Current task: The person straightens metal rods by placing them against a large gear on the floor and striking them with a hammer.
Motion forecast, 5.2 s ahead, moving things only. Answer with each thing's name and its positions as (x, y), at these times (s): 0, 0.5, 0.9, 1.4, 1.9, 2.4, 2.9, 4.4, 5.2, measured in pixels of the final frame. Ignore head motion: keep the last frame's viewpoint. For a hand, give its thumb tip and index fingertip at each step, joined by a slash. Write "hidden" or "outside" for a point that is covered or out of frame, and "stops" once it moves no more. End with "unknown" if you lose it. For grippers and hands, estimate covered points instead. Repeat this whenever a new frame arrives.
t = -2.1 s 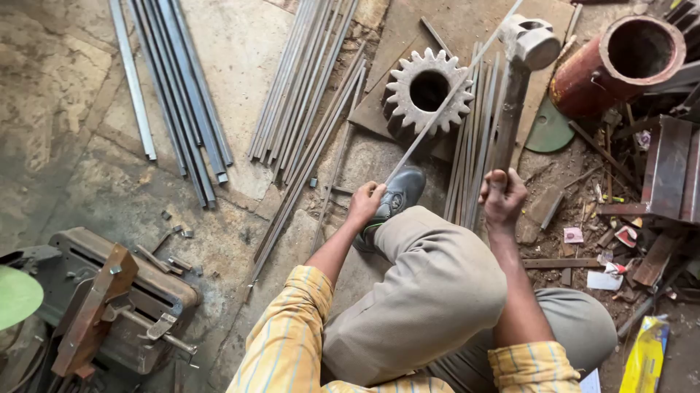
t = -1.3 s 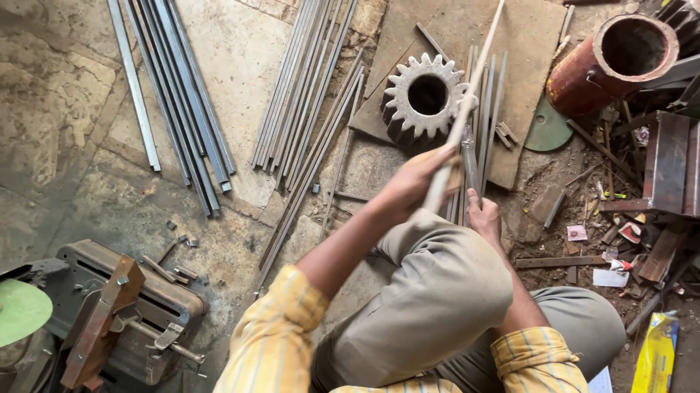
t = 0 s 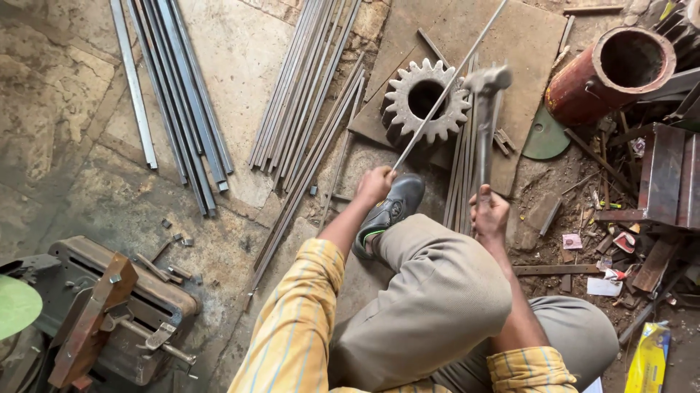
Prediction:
steel hammer: (486, 129) (471, 133) (467, 153) (467, 163) (471, 166) (475, 169) (469, 141) (463, 138) (496, 97)
thin square metal rod: (446, 92) (448, 89) (386, 153) (208, 126) outside (436, 81) (518, 131) (477, 91) (450, 94)
left hand: (396, 171)/(393, 169) (384, 186)/(379, 185) (335, 230)/(337, 230) (242, 251)/(264, 261) outside (440, 93)/(432, 89) (514, 171)/(539, 160) (459, 143)/(491, 166) (402, 178)/(396, 182)
right hand: (487, 188)/(474, 206) (472, 177)/(468, 198) (468, 190)/(465, 211) (468, 194)/(467, 214) (473, 202)/(472, 212) (477, 201)/(475, 217) (472, 200)/(476, 206) (468, 191)/(460, 204) (486, 158)/(480, 169)

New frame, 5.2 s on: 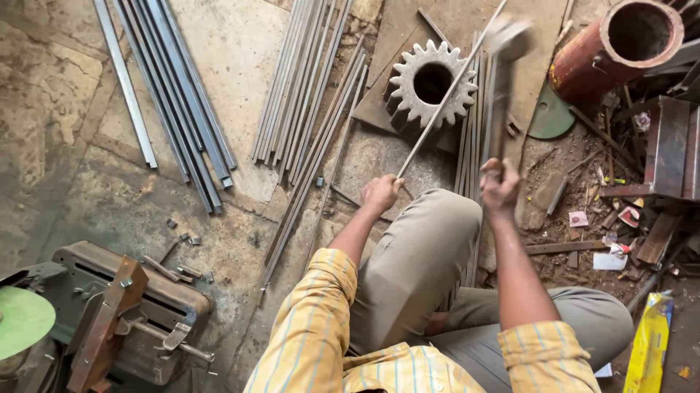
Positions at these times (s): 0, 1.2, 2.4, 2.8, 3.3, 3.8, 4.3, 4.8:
steel hammer: (500, 98) (472, 144) (473, 146) (480, 148) (489, 141) (475, 119) (486, 114) (484, 81)
thin square metal rod: (451, 92) (565, 85) (573, 70) (504, 92) (435, 104) (387, 162) (363, 187) (351, 193)
left hand: (403, 180)/(397, 183) (574, 137)/(594, 160) (582, 112)/(592, 143) (496, 82)/(524, 104) (370, 192)/(366, 193) (327, 243)/(323, 245) (321, 244)/(316, 241) (304, 256)/(298, 254)
right hand: (491, 161)/(484, 171) (480, 198)/(479, 188) (474, 198)/(481, 191) (479, 188)/(469, 210) (489, 184)/(475, 206) (477, 160)/(475, 179) (491, 157)/(479, 182) (481, 118)/(484, 138)

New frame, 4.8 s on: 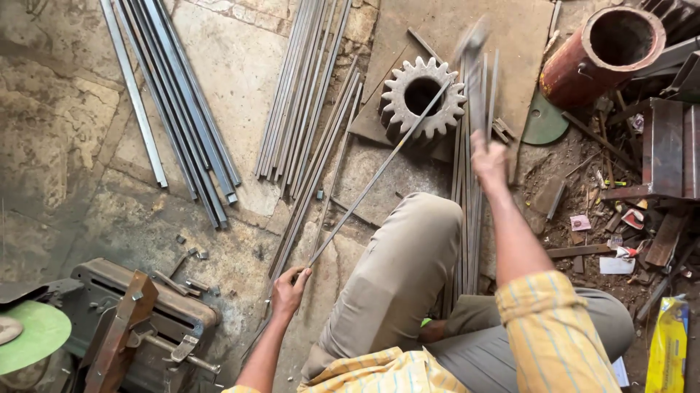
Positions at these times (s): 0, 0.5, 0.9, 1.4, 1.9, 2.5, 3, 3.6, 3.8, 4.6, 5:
steel hammer: (476, 93) (494, 120) (540, 54) (482, 153) (466, 211) (439, 181) (441, 180) (445, 202) (450, 187) (473, 141) (463, 174)
thin square metal rod: (353, 206) (336, 226) (326, 233) (363, 184) (465, 117) (530, 91) (536, 89) (434, 135) (445, 92) (464, 86) (425, 89)
left hand: (308, 268)/(303, 267) (296, 276)/(291, 285) (285, 284)/(279, 301) (322, 243)/(316, 264) (452, 174)/(476, 164) (545, 147)/(566, 178) (547, 141)/(574, 175) (392, 211)/(396, 225) (378, 205)/(382, 219) (415, 166)/(415, 178) (385, 182)/(386, 192)
right hand: (475, 129)/(480, 148) (489, 156)/(495, 157) (510, 114)/(516, 110) (482, 205)/(488, 198) (458, 235)/(458, 242) (462, 233)/(458, 234) (468, 230)/(459, 230) (456, 234)/(442, 239) (456, 235)/(441, 241) (470, 183)/(481, 172) (460, 219)/(460, 209)

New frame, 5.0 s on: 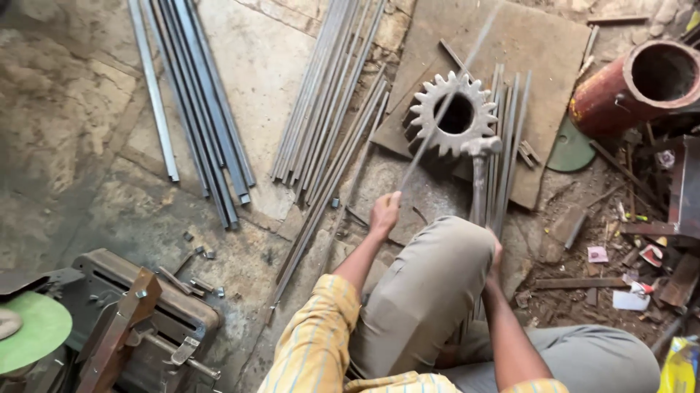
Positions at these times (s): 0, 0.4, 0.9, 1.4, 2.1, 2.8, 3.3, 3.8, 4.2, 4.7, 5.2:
steel hammer: (480, 191) (444, 209) (436, 203) (436, 203) (436, 203) (436, 203) (436, 203) (436, 203) (436, 203) (440, 206) (466, 211)
thin square metal rod: (447, 103) (348, 85) (383, 76) (383, 76) (361, 102) (367, 97) (339, 84) hidden hidden hidden hidden
thin square metal rod: (513, 153) (513, 153) (513, 153) (513, 153) (491, 168) (505, 116) (500, 112) (556, 93) (610, 83) (616, 78) (472, 110)
left hand: (398, 192)/(398, 202) (317, 177)/(312, 183) (349, 146)/(328, 132) (518, 186)/(507, 162) (342, 189)/(332, 184) (339, 178)/(336, 179) (317, 163)/(300, 158) (552, 175)/(575, 172) (611, 131)/(654, 144) (611, 130)/(619, 167) (412, 195)/(409, 201)
right hand: (473, 235)/(472, 225) (451, 261)/(447, 252) (444, 256)/(441, 246) (493, 266)/(490, 267) (494, 260)/(493, 270) (498, 218)/(493, 211) (486, 227)/(472, 228) (584, 138)/(558, 109) (450, 219)/(437, 218) (426, 249)/(418, 253) (464, 246)/(459, 254)

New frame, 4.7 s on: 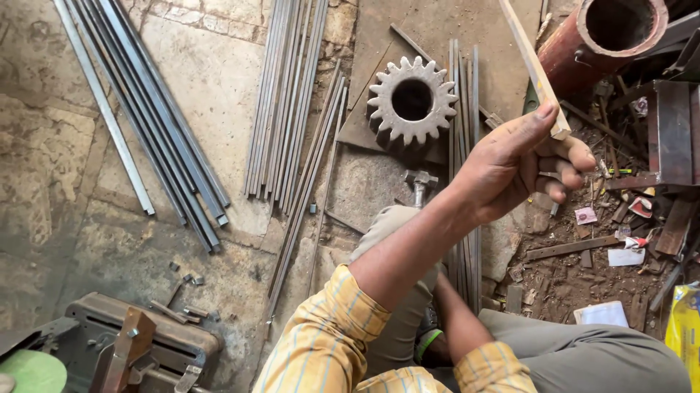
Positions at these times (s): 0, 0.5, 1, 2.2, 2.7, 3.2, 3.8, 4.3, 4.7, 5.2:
steel hammer: (420, 195) (444, 196) (491, 120) (463, 167) (449, 155) (451, 170) (522, 112) (454, 143) (445, 132) (444, 129)
thin square metal rod: (527, 55) (415, 101) (424, 93) (451, 102) (509, 82) (470, 104) (414, 115) (408, 119) (454, 134) (491, 123)
left hand: (541, 105)/(555, 141) (384, 191)/(383, 197) (397, 179)/(393, 178) (434, 180)/(449, 184) (513, 122)/(532, 135) (469, 106)/(501, 117) (371, 206)/(365, 207) (368, 220)/(361, 220) (457, 148)/(469, 157) (483, 110)/(507, 126)
right hand: (411, 240)/(405, 246) (446, 232)/(444, 241) (476, 156)/(473, 144) (462, 194)/(468, 185) (459, 204)/(470, 195) (454, 204)/(445, 218) (504, 170)/(482, 180) (460, 176)/(456, 200) (450, 196)/(456, 202) (448, 199)/(458, 196)

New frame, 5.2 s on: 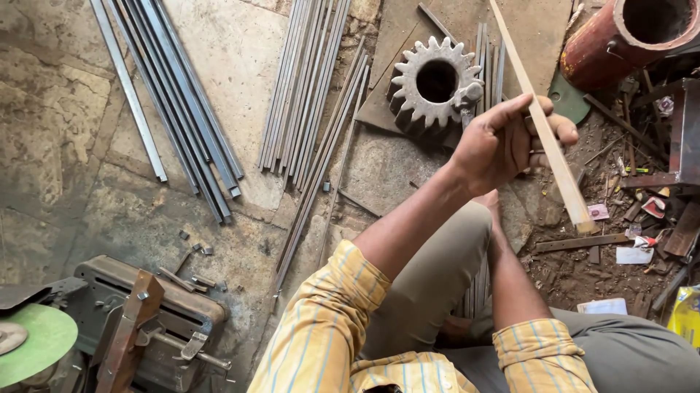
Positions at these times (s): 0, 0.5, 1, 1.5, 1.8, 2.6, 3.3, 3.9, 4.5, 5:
steel hammer: (467, 118) (489, 139) (525, 88) (484, 82) (478, 117) (464, 112) (474, 136) (558, 89) (566, 37) (491, 121)
thin square metal rod: (534, 107) (473, 115) (442, 95) (421, 126) (425, 122) (513, 117) (443, 137) (405, 146) (374, 187) (367, 195)
left hand: (521, 95)/(547, 113) (472, 123)/(484, 140) (397, 196)/(391, 192) (378, 218)/(372, 216) (370, 229)/(364, 225) (498, 93)/(523, 104) (458, 115)/(460, 119) (369, 193)/(366, 191) (348, 222)/(347, 223) (342, 228)/(343, 234)
right hand: (466, 190)/(475, 187) (490, 179)/(475, 204) (509, 151)/(491, 159) (491, 141)/(476, 152) (477, 158)/(472, 176) (477, 178)/(472, 194) (480, 173)/(471, 197) (532, 154)/(514, 160) (550, 100)/(524, 118) (479, 153)/(475, 175)

